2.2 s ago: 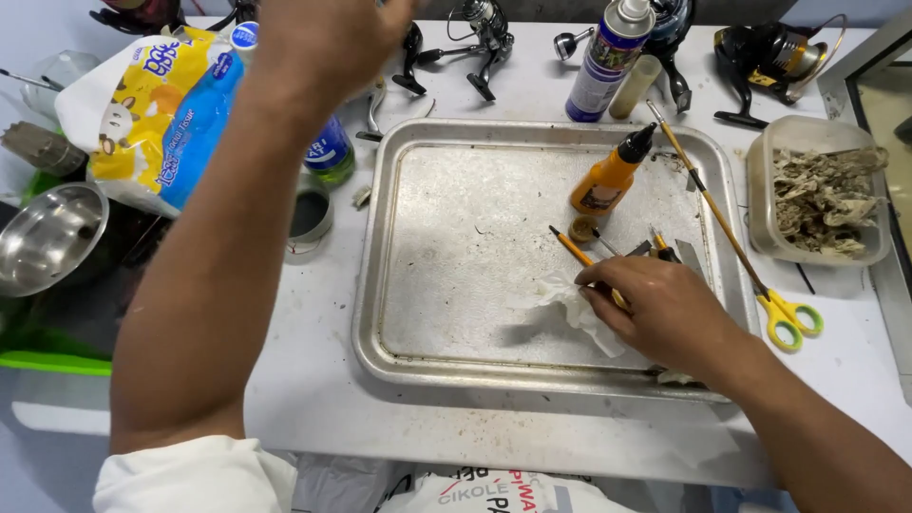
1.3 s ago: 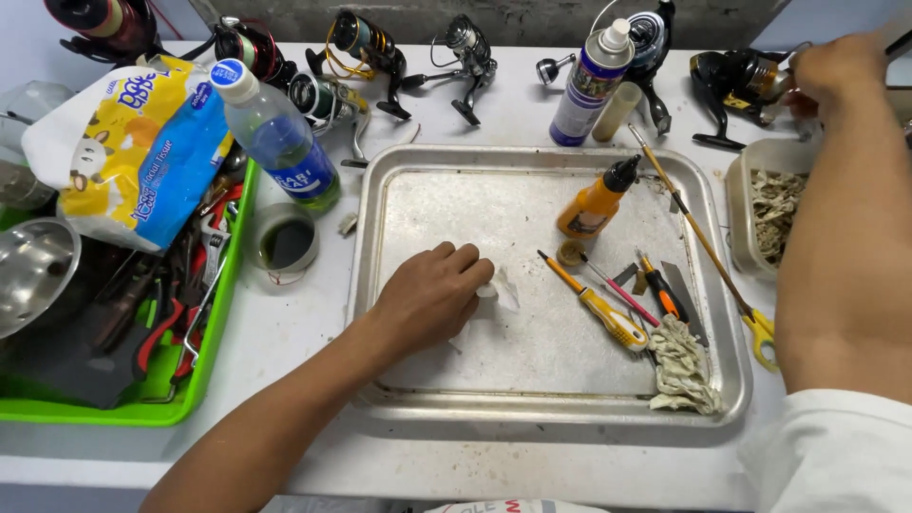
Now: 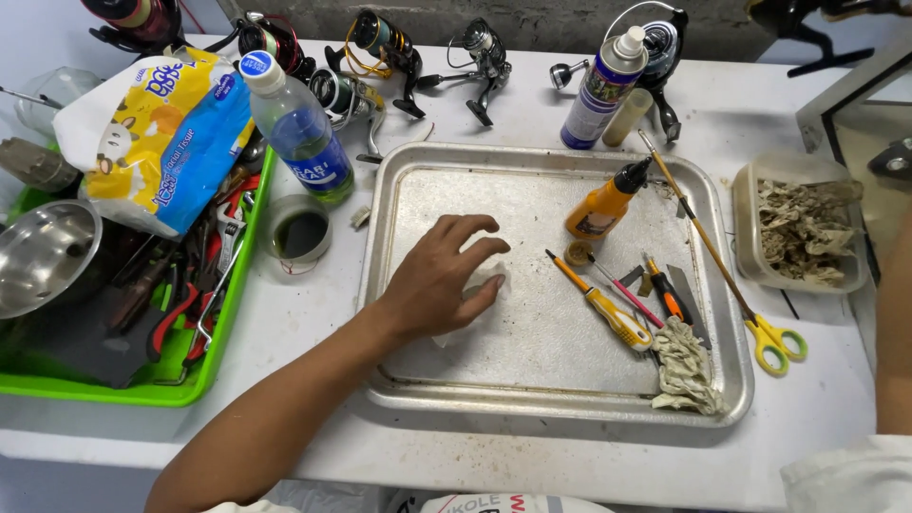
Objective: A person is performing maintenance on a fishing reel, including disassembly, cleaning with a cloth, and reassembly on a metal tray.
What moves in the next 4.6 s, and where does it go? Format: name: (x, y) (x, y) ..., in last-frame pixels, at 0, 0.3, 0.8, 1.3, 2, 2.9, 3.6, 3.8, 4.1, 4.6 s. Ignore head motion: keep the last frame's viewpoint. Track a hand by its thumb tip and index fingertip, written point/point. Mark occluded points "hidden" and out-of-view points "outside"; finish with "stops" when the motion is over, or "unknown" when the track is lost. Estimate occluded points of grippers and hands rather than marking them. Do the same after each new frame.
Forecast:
black spinning reel with gold bail: hidden hidden (526, 295) (476, 288) (481, 274) (480, 289) (486, 283) (486, 281) (485, 307) (490, 285)
gold and silver reel spool: hidden hidden (543, 231) (492, 262) (503, 245) (498, 248) (510, 222) (503, 232) (504, 255) (512, 244)
black drag knob: hidden hidden hidden (507, 231) (515, 212) (503, 211) (515, 181) (507, 192) (507, 217) (518, 203)
left hand: (494, 277)/(507, 250) (521, 234)/(516, 187) (518, 278)/(537, 234) (492, 312)/(501, 241) (514, 313)/(390, 183) (472, 295)/(451, 189) (436, 242)/(479, 208) (459, 256)/(483, 221) (464, 252)/(478, 227) (483, 279)/(482, 228)

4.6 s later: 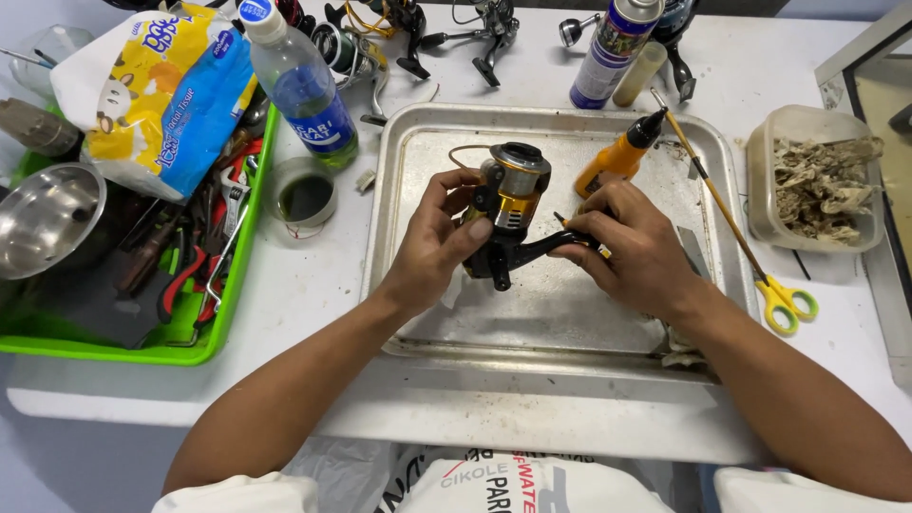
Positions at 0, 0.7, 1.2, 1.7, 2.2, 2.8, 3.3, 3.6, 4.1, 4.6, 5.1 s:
black spinning reel with gold bail: (493, 235) (499, 248) (484, 236) (504, 267) (506, 276) (491, 269) (488, 277) (488, 276) (487, 275) (487, 264) (484, 251)
gold and silver reel spool: (516, 188) (518, 203) (512, 196) (548, 267) (548, 267) (531, 264) (533, 272) (529, 273) (532, 272) (531, 260) (524, 241)
black drag knob: (522, 152) (524, 174) (529, 172) (582, 258) (587, 263) (571, 259) (568, 270) (564, 271) (568, 269) (565, 254) (558, 231)
left hand: (486, 230)/(485, 181) (494, 254)/(499, 187) (481, 238)/(493, 192) (515, 283)/(531, 232) (520, 277)/(534, 245) (497, 272)/(522, 235) (505, 270)/(524, 249) (503, 269)/(520, 244) (505, 268)/(520, 234) (503, 262)/(516, 223) (495, 253)/(510, 216)
right hand: (552, 243)/(568, 230) (556, 258)/(573, 241) (553, 289)/(564, 252) (589, 259)/(581, 244) (594, 278)/(594, 270) (588, 263)/(582, 272) (573, 266)/(568, 256) (560, 273)/(556, 268) (575, 260)/(566, 264) (584, 249)/(576, 238) (604, 258)/(587, 219)

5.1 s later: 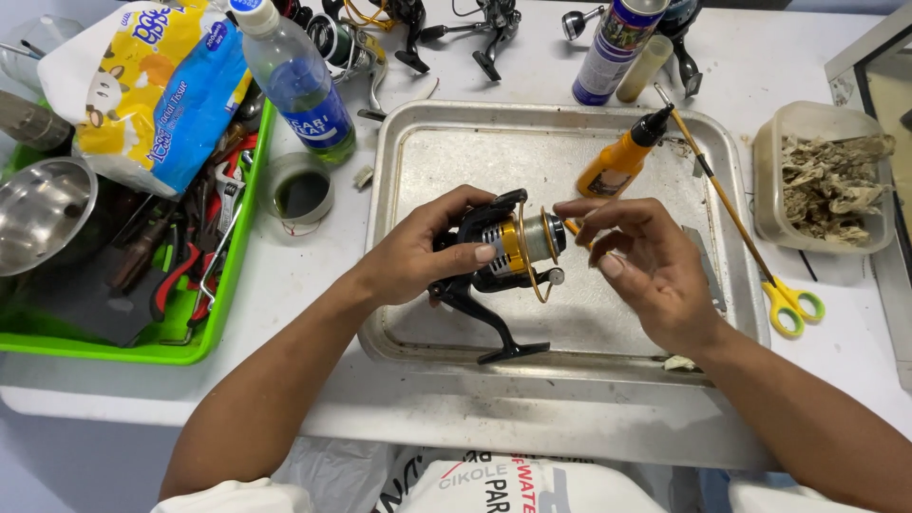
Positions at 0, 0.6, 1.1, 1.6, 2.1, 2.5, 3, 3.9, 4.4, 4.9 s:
black spinning reel with gold bail: (482, 252) (481, 252) (485, 258) (491, 271) (489, 272) (488, 271) (491, 272) (497, 266) (502, 264) (471, 223)
gold and silver reel spool: (523, 242) (522, 243) (528, 253) (535, 272) (532, 274) (534, 274) (536, 274) (546, 259) (546, 261) (486, 166)
black drag knob: (557, 232) (556, 234) (564, 246) (570, 267) (569, 268) (570, 267) (572, 267) (580, 252) (580, 252) (489, 124)
left hand: (493, 255)/(509, 217) (492, 249)/(506, 207) (502, 263)/(515, 222) (506, 276)/(526, 234) (507, 278)/(525, 234) (505, 276)/(524, 232) (511, 284)/(527, 234) (512, 265)/(527, 231) (520, 273)/(529, 226) (491, 239)/(441, 174)
right hand: (605, 262)/(587, 221) (641, 254)/(612, 231) (594, 244)/(583, 231) (580, 268)/(574, 263) (578, 264)/(570, 270) (577, 280)/(571, 259) (577, 269)/(574, 259) (595, 242)/(596, 236) (589, 246)/(582, 243) (550, 288)/(554, 266)

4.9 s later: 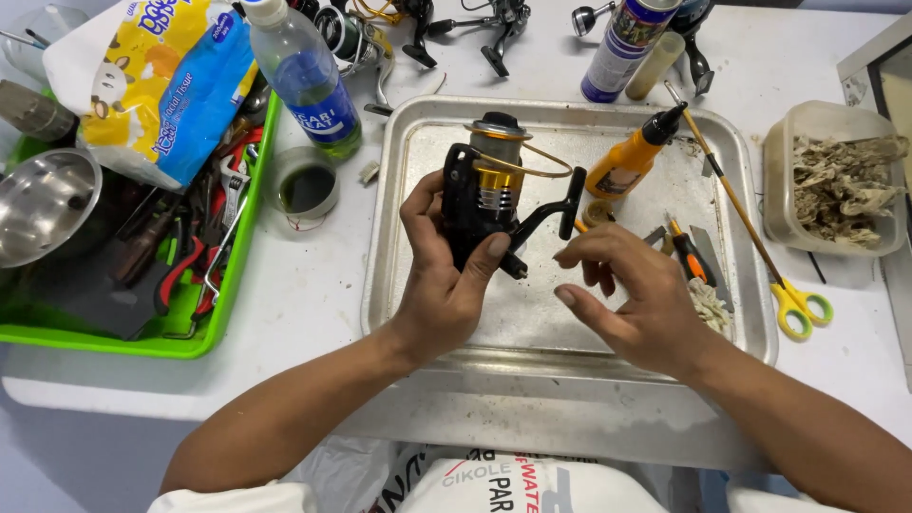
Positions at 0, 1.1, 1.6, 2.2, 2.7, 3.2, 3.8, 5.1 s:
black spinning reel with gold bail: (480, 221) (498, 227) (523, 286) (508, 267) (513, 267) (506, 261) (508, 257) (492, 270)
gold and silver reel spool: (496, 164) (527, 176) (565, 286) (553, 263) (556, 266) (550, 254) (553, 258) (539, 270)
black drag knob: (500, 121) (542, 136) (602, 278) (589, 257) (594, 258) (585, 244) (588, 252) (575, 265)
left hand: (500, 237)/(451, 172) (497, 259)/(471, 162) (530, 290)/(552, 246) (511, 270)/(533, 219) (517, 276)/(539, 222) (514, 263)/(533, 210) (516, 265)/(535, 213) (516, 283)/(536, 235)
right hand: (558, 288)/(562, 265) (590, 291)/(585, 290) (602, 261)/(605, 263) (605, 248)/(607, 240) (613, 246)/(604, 235) (606, 247)/(602, 235) (609, 246)/(594, 234) (591, 266)/(585, 243)

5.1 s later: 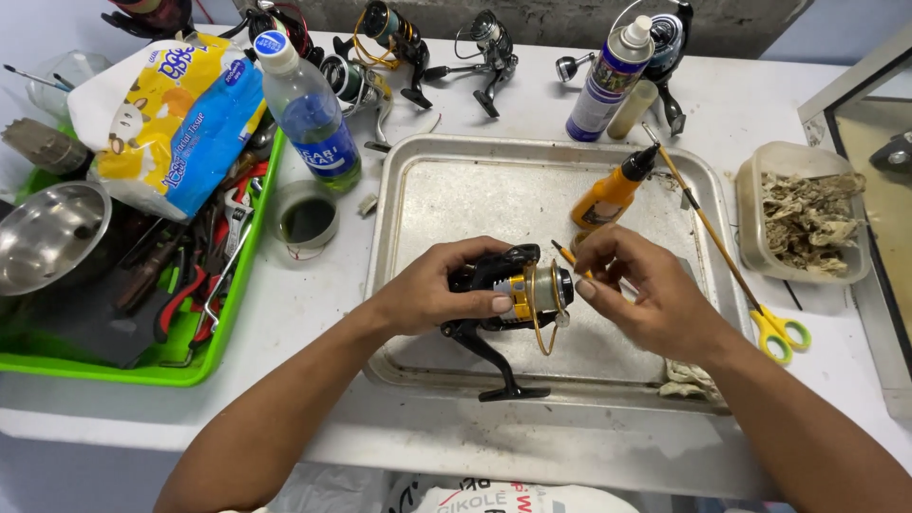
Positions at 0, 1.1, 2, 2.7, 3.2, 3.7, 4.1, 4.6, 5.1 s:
black spinning reel with gold bail: (487, 292) (502, 290) (487, 291) (494, 298) (461, 246) (466, 214) (461, 185) (467, 189) (466, 192)
gold and silver reel spool: (532, 292) (543, 291) (590, 259) (588, 287) (604, 265) (587, 291) (558, 285) (538, 292) (524, 295)
left hand: (510, 305)/(528, 259) (514, 308)/(523, 254) (493, 294)/(527, 251) (475, 324)/(516, 260) (444, 270)/(466, 203) (477, 240)/(483, 199) (470, 207)/(467, 173) (467, 203)/(480, 189) (456, 209)/(483, 189)
right hand: (581, 288)/(574, 267) (553, 321)/(556, 249) (624, 231)/(584, 229) (595, 237)/(561, 280) (619, 223)/(568, 246) (588, 231)/(565, 282) (572, 250)/(550, 254) (526, 316)/(540, 263) (584, 237)/(548, 261)

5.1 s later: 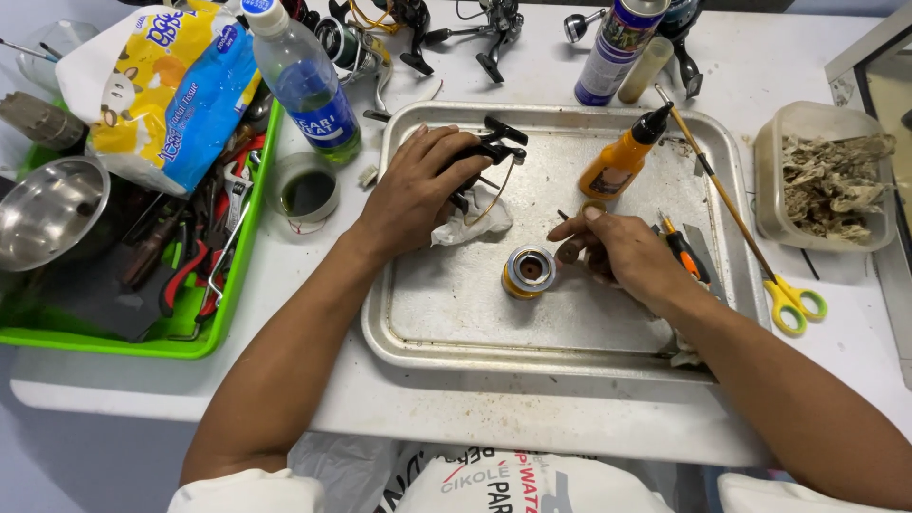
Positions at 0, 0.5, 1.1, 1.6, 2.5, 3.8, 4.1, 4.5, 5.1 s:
gold and silver reel spool: (529, 272) (529, 272) (529, 272) (516, 260) (500, 259) (508, 268) (504, 261) stops
orange oil bottle with black nozzle: (618, 160) (618, 160) (618, 160) (618, 160) (618, 160) (617, 157) (756, 53) (752, 66) (744, 61)
small rusty brown washer: (567, 252) (569, 247) (575, 233) (574, 247) (571, 272) (537, 254) stops
left hand: (458, 183)/(486, 161) (423, 203)/(482, 153) (538, 295)/(523, 241) (532, 284)/(529, 234) (515, 280)/(517, 222) (522, 296)/(525, 236) (517, 287)/(514, 231) stops
right hand: (591, 209)/(554, 236) (596, 230)/(557, 221) (589, 227)/(565, 201) (559, 263)/(540, 222) (603, 251)/(551, 205) (616, 178)/(636, 140) (755, 52)/(791, 32) (737, 73)/(774, 61) (629, 248)/(640, 243)

